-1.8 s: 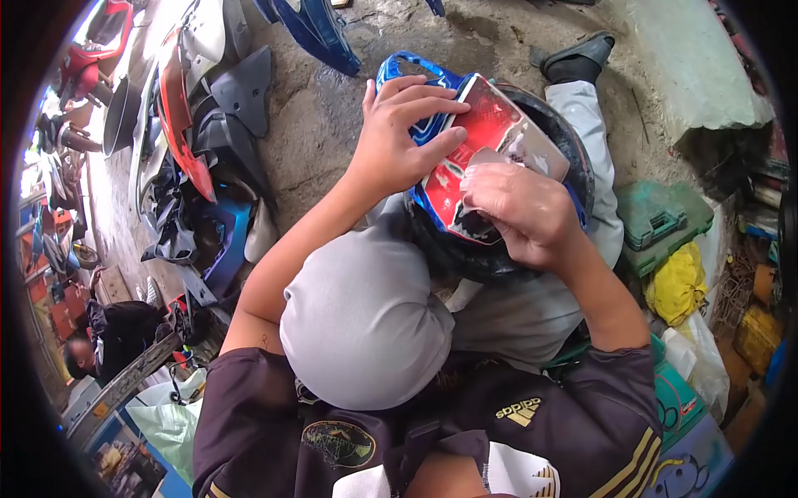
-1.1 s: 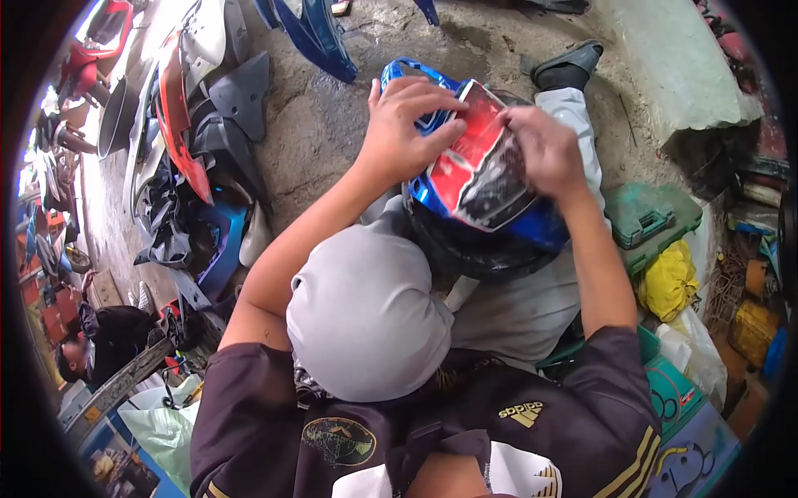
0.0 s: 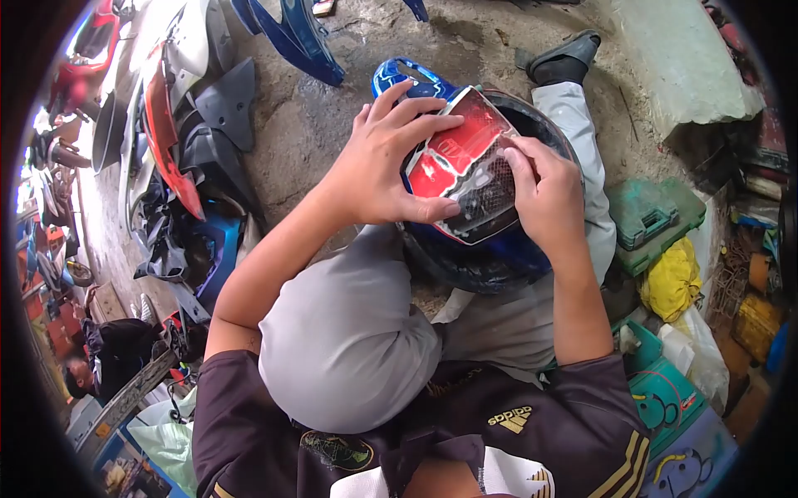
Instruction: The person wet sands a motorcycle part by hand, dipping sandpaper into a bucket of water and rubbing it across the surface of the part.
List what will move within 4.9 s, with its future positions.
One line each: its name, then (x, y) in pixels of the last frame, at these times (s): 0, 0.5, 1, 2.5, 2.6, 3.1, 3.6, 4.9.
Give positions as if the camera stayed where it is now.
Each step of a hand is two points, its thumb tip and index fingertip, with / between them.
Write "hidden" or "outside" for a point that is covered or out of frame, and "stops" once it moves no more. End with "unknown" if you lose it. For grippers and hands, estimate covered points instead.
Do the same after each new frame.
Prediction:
blue and red motorcycle fairing: (459, 152) (449, 117) (453, 118) (450, 117) (453, 116) (459, 118) stops
reddish-brown folded sandpaper: (507, 143) (501, 135) (461, 158) (440, 144) (450, 159) (450, 150) (471, 182) (458, 167)
left hand: (440, 205)/(457, 120) (446, 174)/(450, 145) (432, 159)/(449, 121) (435, 163)/(444, 127) (436, 164)/(447, 128) (442, 169)/(453, 132) stops
right hand: (512, 148)/(509, 136) (500, 140)/(496, 131) (458, 174)/(456, 154) (453, 158)/(439, 138) (471, 181)/(460, 165) (462, 169)/(452, 152) (474, 190)/(465, 172) (457, 180)/(457, 161)

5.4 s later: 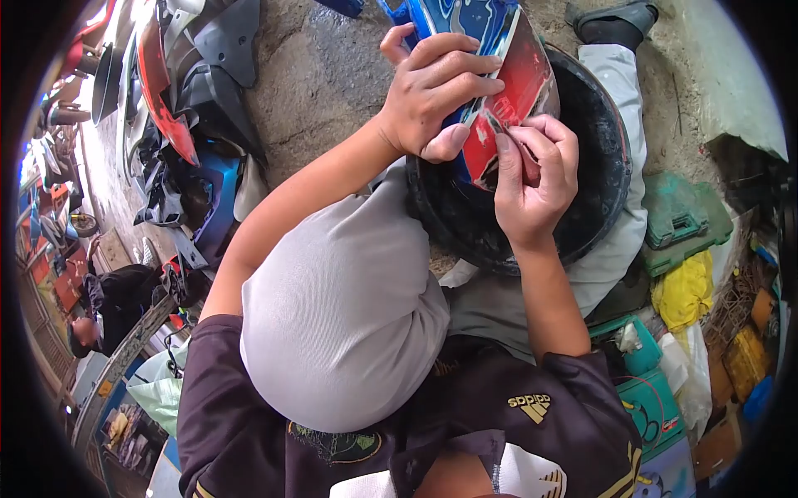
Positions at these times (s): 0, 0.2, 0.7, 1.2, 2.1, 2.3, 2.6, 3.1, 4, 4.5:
reddish-brown folded sandpaper: (515, 143) (517, 145) (490, 120) (496, 130) (488, 117) (495, 130) (498, 129) (497, 131) (498, 137) (491, 123)
left hand: (469, 128)/(491, 86) (469, 127)/(492, 87) (461, 122)/(476, 83) (467, 131)/(477, 93) (474, 136)/(483, 95) (471, 135)/(480, 94) (476, 138)/(484, 86) (477, 147)/(486, 93) stops
right hand: (499, 134)/(512, 127) (493, 141)/(508, 134) (493, 138)/(489, 117) (492, 161)/(494, 127) (493, 136)/(476, 103) (504, 153)/(491, 127) (501, 152)/(489, 121) (503, 154)/(492, 122) (506, 159)/(490, 128) (500, 143)/(482, 110)

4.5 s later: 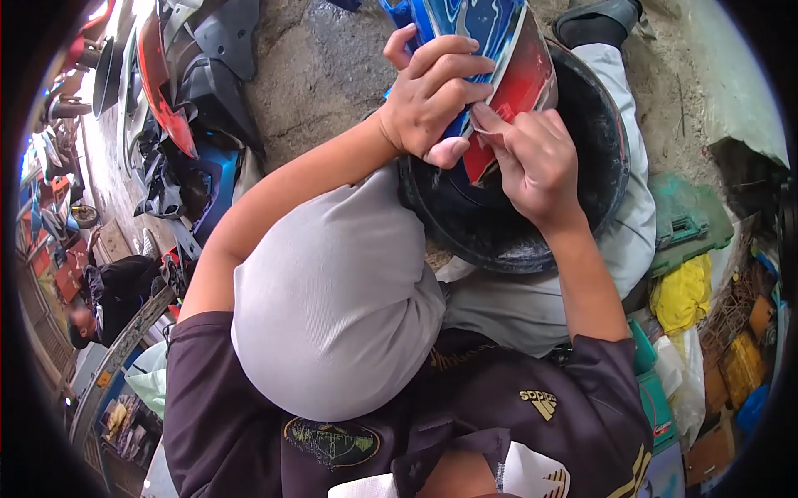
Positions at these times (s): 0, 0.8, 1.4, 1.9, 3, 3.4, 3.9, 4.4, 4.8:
reddish-brown folded sandpaper: (481, 120) (492, 132) (491, 133) (490, 137) (487, 144) (487, 130) (484, 147) (494, 111) (488, 140)
left hand: (471, 146)/(483, 92) (472, 143)/(483, 89) (474, 144)/(486, 88) (473, 143)/(484, 87) (472, 146)/(482, 90) (469, 142)/(476, 92) (469, 144)/(469, 96) stops
right hand: (491, 139)/(471, 106) (499, 151)/(487, 122) (500, 158)/(488, 130) (494, 160)/(490, 140) (482, 168)/(481, 138) (487, 152)/(481, 123) (481, 173)/(479, 156) (489, 137)/(490, 124) (481, 168)/(482, 150)

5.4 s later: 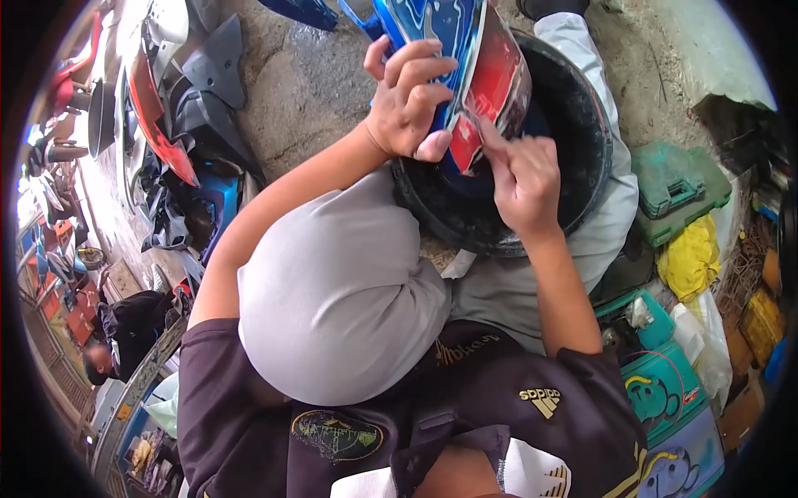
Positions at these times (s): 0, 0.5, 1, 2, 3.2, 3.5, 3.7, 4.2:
blue and red motorcycle fairing: (470, 66) (470, 66) (473, 65) (474, 66) (466, 61) (466, 65) (467, 63) (483, 84)
reddish-brown folded sandpaper: (479, 122) (467, 121) (492, 147) (475, 125) (493, 140) (504, 150) (527, 160) (529, 154)
left hand: (450, 131)/(444, 91) (447, 131)/(444, 90) (454, 135)/(450, 95) (452, 133)/(448, 94) (446, 123)/(442, 83) (453, 128)/(446, 84) (448, 150)/(448, 81) (463, 140)/(478, 100)
right hand: (488, 149)/(480, 118) (478, 144)/(462, 115) (492, 154)/(479, 130) (490, 151)/(481, 130) (490, 153)/(493, 128) (493, 155)/(502, 144) (519, 162)/(523, 149) (525, 159)/(520, 154)

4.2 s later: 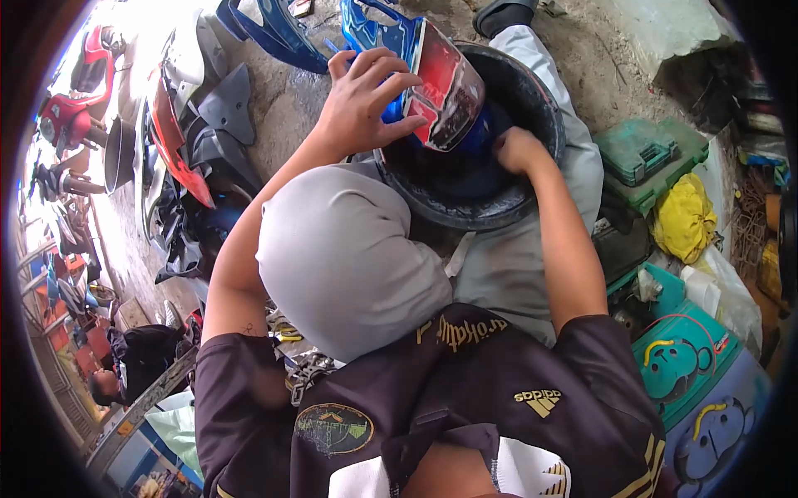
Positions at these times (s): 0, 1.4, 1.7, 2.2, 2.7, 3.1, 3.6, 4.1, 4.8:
blue and red motorcycle fairing: (424, 72) (413, 81) (411, 76) (412, 71) (407, 70) (406, 69) (412, 69) (409, 75) (413, 81)
reddish-brown folded sandpaper: (497, 147) hidden (466, 183) (462, 171) (437, 101) (420, 106) (453, 122) stops
left hand: (420, 119)/(421, 83) (410, 129)/(413, 94) (413, 122)/(415, 93) (408, 119)/(408, 88) (413, 126)/(383, 52) (415, 128)/(380, 50) (415, 145)/(413, 75) (423, 154)/(412, 92) (434, 164)/(417, 97)
right hand: (494, 151)/(490, 149) (461, 187)/(458, 190) (452, 178)/(450, 187) (438, 173)/(431, 177) (419, 84)/(411, 88) (423, 103)/(413, 105) (447, 120)/(446, 109) (447, 127)/(447, 112) (455, 128)/(450, 118)

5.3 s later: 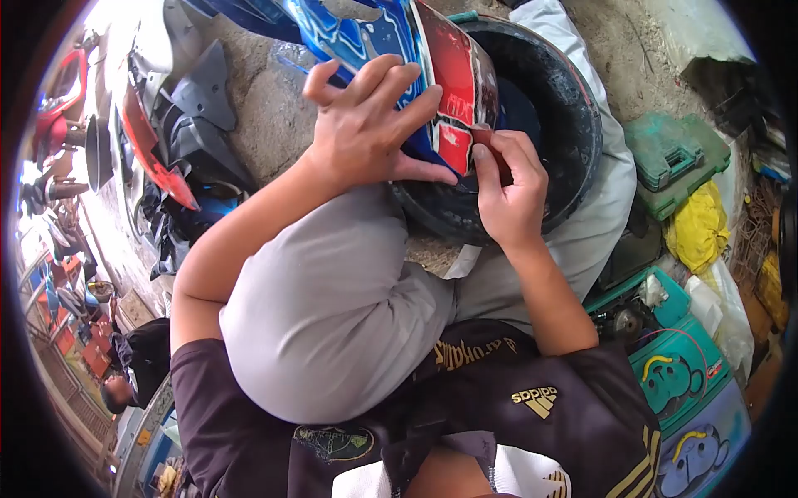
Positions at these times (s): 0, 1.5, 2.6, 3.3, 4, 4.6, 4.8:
reddish-brown folded sandpaper: (484, 139) (486, 142) (485, 145) (489, 156) (489, 162) (490, 149) (488, 132)
left hand: (453, 172)/(432, 100) (445, 169)/(452, 78) (447, 169)/(439, 64) (449, 168)/(443, 66) stops
right hand: (478, 149)/(478, 135) (468, 137)/(488, 134) (456, 135)/(485, 155) (459, 147)/(492, 167) (463, 150)/(484, 171) (472, 146)/(485, 167) (477, 126)/(494, 143)

